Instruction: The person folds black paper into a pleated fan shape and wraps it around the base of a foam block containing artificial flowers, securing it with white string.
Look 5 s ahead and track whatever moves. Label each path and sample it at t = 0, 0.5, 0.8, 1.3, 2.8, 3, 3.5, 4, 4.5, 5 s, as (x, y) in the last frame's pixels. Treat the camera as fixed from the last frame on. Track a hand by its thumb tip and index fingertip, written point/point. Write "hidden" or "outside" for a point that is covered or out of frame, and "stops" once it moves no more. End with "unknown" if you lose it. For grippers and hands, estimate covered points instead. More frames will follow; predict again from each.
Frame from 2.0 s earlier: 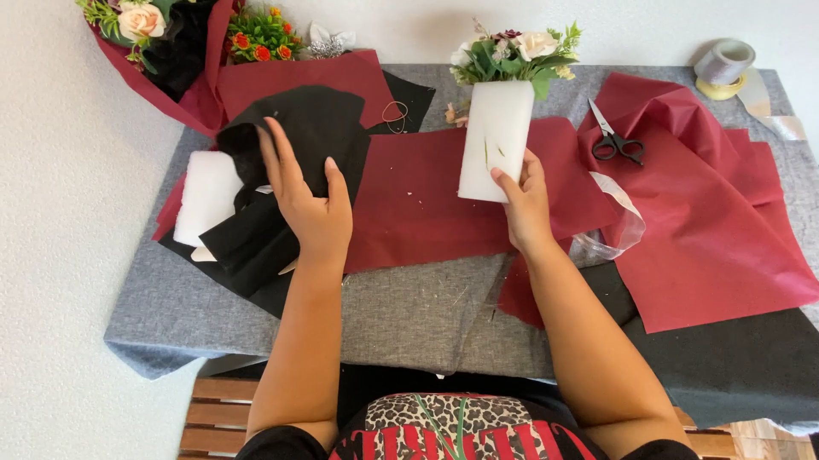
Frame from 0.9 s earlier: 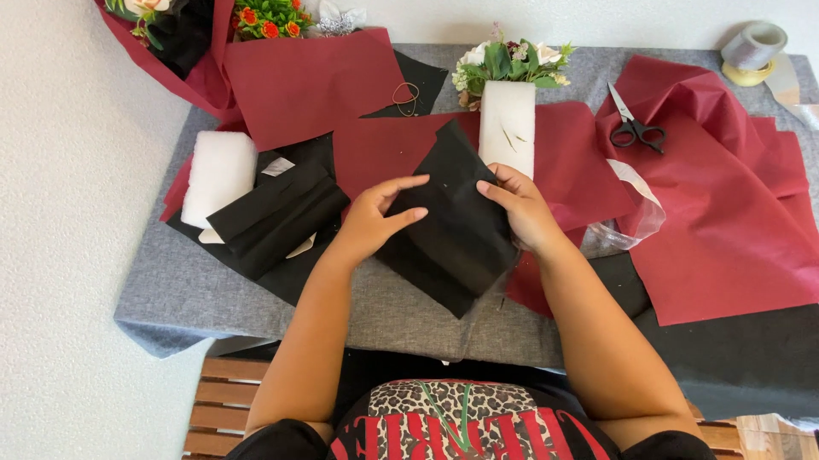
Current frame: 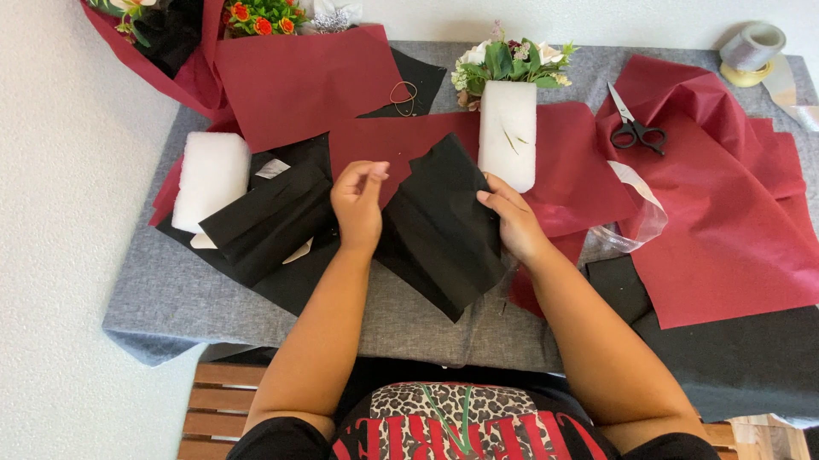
black paper sheet: (442, 227) (442, 225) (439, 227) (439, 233) (435, 253) (438, 259) (436, 252) (435, 258) (440, 255) (432, 228)
left hand: (382, 164)/(388, 168) (371, 159)/(374, 155) (376, 161)/(375, 161) (397, 172)/(382, 143) (375, 160)/(406, 166) (438, 207)/(434, 182) (428, 193)/(423, 187) (428, 196)/(425, 189) (427, 194)/(421, 187) (400, 177)/(395, 176)
right hand: (477, 193)/(467, 192) (476, 190)/(472, 196) (474, 190)/(470, 199) (466, 195)/(462, 204) (454, 207)/(445, 212) (453, 207)/(447, 209) (449, 235)/(479, 154) (447, 225)/(445, 208) (477, 192)/(469, 180) (483, 228)/(485, 252)

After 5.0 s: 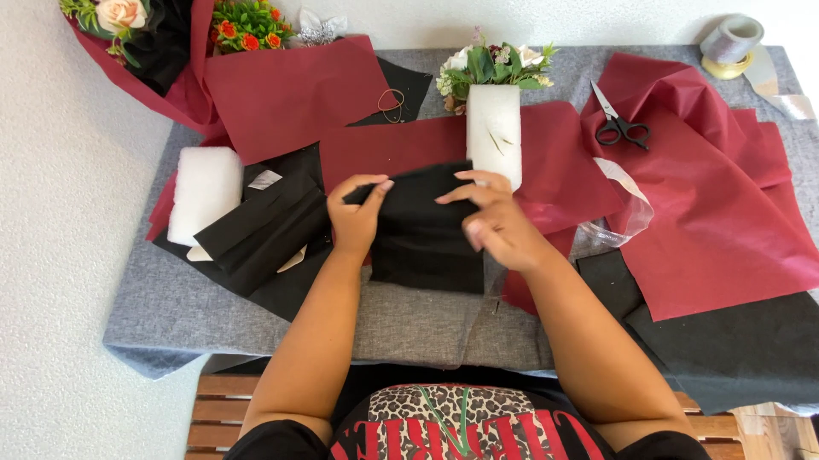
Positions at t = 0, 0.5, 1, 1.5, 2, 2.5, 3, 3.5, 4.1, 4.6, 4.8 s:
black paper sheet: (425, 230) (504, 131) (460, 146) (378, 183) (371, 162) (402, 218) (385, 218) (255, 90) (289, 90) (272, 25) outside
foam block with artificial flowers: (494, 111) (494, 111) (494, 111) (494, 111) (495, 110) (445, 102) (334, 137) (354, 67) (381, 107) (371, 115) (371, 115)
left hand: (390, 180)/(386, 180) (349, 200)/(315, 159) (409, 200)/(372, 154) (331, 163)/(350, 149) (328, 168)/(337, 152) (358, 176)/(369, 159) (360, 161)/(309, 145) (326, 93)/(323, 60) (339, 121)/(354, 99) (268, 76)/(260, 2) (318, 42)/outside
right hand: (472, 227)/(477, 251) (518, 164)/(532, 147) (484, 188)/(485, 167) (471, 179)/(526, 132) (472, 180)/(536, 133) (537, 174)/(498, 142) (511, 170)/(470, 155) (505, 165)/(471, 157) (500, 170)/(467, 161) (488, 170)/(460, 166) (477, 182)/(455, 172)

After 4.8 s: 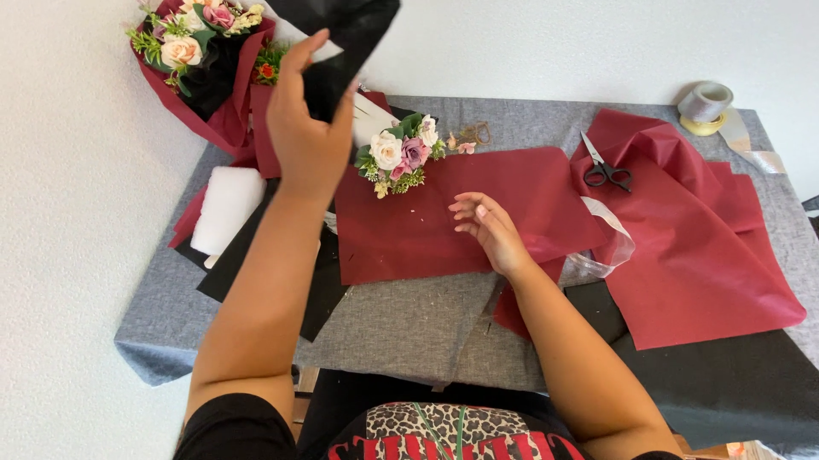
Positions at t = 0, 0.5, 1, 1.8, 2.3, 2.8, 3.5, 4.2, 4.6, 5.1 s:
black paper sheet: (339, 45) (473, 206) (484, 266) (469, 279) (466, 283) (466, 289) (465, 281) (461, 274) stops
left hand: (349, 81)/(324, 38) (482, 225)/(452, 210) (418, 239)/(449, 231) (433, 213)/(437, 197) (424, 204)/(428, 192) (412, 203)/(434, 199) (435, 217)/(436, 205) (429, 201)/(433, 186) stops
right hand: (476, 207)/(457, 199) (512, 186)/(505, 171) (505, 225)/(496, 200) (505, 212)/(497, 200) (509, 211)/(500, 199) (517, 208)/(501, 208) (495, 209)/(497, 199) (493, 210)/(493, 200) (495, 209)/(492, 198) (504, 204)/(502, 192)

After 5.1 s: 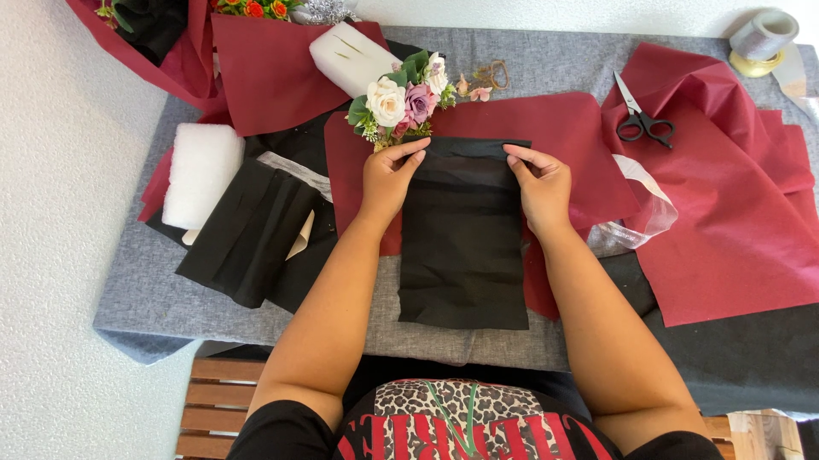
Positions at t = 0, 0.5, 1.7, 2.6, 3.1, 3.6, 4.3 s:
black paper sheet: (463, 235) (463, 243) (471, 254) (470, 251) (468, 242) (468, 245) (470, 237)
left hand: (424, 153)/(429, 140) (425, 166)/(436, 150) (478, 221)/(470, 173) (471, 206)/(463, 175) (428, 167)/(438, 149) (434, 164)/(438, 157) (427, 163)/(439, 147)
right hand: (510, 159)/(508, 144) (500, 164)/(499, 147) (488, 192)/(478, 172) (506, 174)/(509, 159) (514, 173)/(518, 165) (511, 166)/(506, 160) (525, 151)/(538, 150)

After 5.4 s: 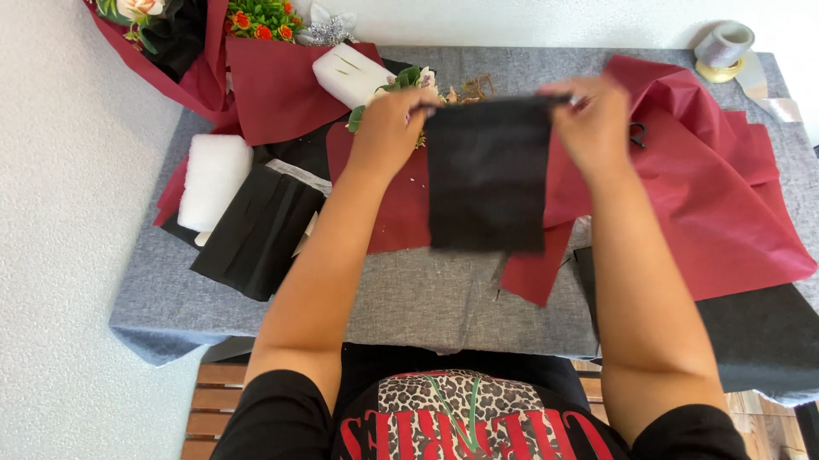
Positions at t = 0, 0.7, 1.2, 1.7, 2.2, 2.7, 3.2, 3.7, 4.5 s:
black paper sheet: (488, 176) (461, 197) stops
left hand: (423, 110)/(443, 108) (410, 266)/(415, 265) (416, 275)/(417, 270) (424, 261)/(418, 260) (416, 243)/(415, 245) (415, 245)/(415, 237) (415, 245)/(413, 241) (437, 262)/(452, 252) (436, 268)/(455, 249)
right hand: (564, 106)/(540, 88) (518, 254)/(505, 251) (517, 267)/(510, 259) (514, 263)/(514, 258) (515, 249)/(512, 246) (517, 244)/(524, 243) (513, 243)/(522, 245) (507, 247)/(492, 235) (466, 282)/(463, 242)

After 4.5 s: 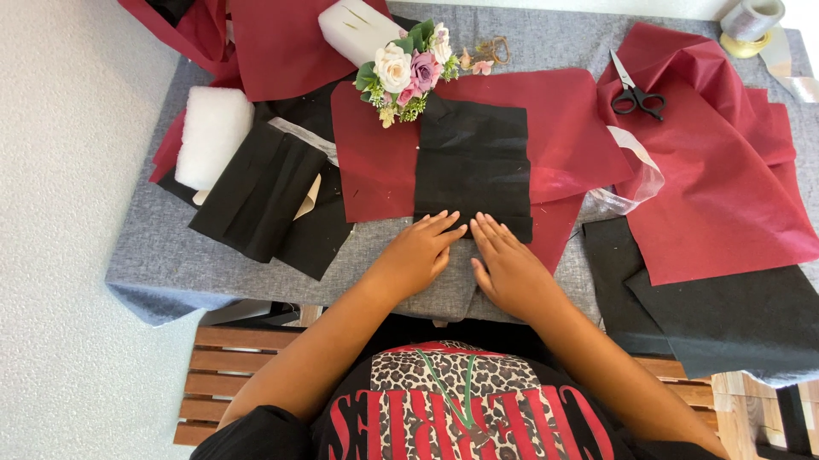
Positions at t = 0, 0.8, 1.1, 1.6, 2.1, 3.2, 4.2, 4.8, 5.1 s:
black paper sheet: (473, 170) (470, 170) (467, 169) (473, 156) (485, 187) (461, 198) (452, 197) stops
left hand: (443, 248)/(463, 230) (428, 244)/(447, 225) (423, 241)/(443, 221) (427, 207)/(449, 193) (436, 142)/(453, 153) (455, 174)/(437, 137) (465, 176)/(459, 147) (431, 183)/(420, 166) (402, 236)/(385, 217)
right hand: (473, 263)/(472, 223) (522, 256)/(516, 240) (526, 238)/(516, 225) (536, 208)/(529, 197) (559, 146)/(551, 162) (492, 149)/(492, 140) stops

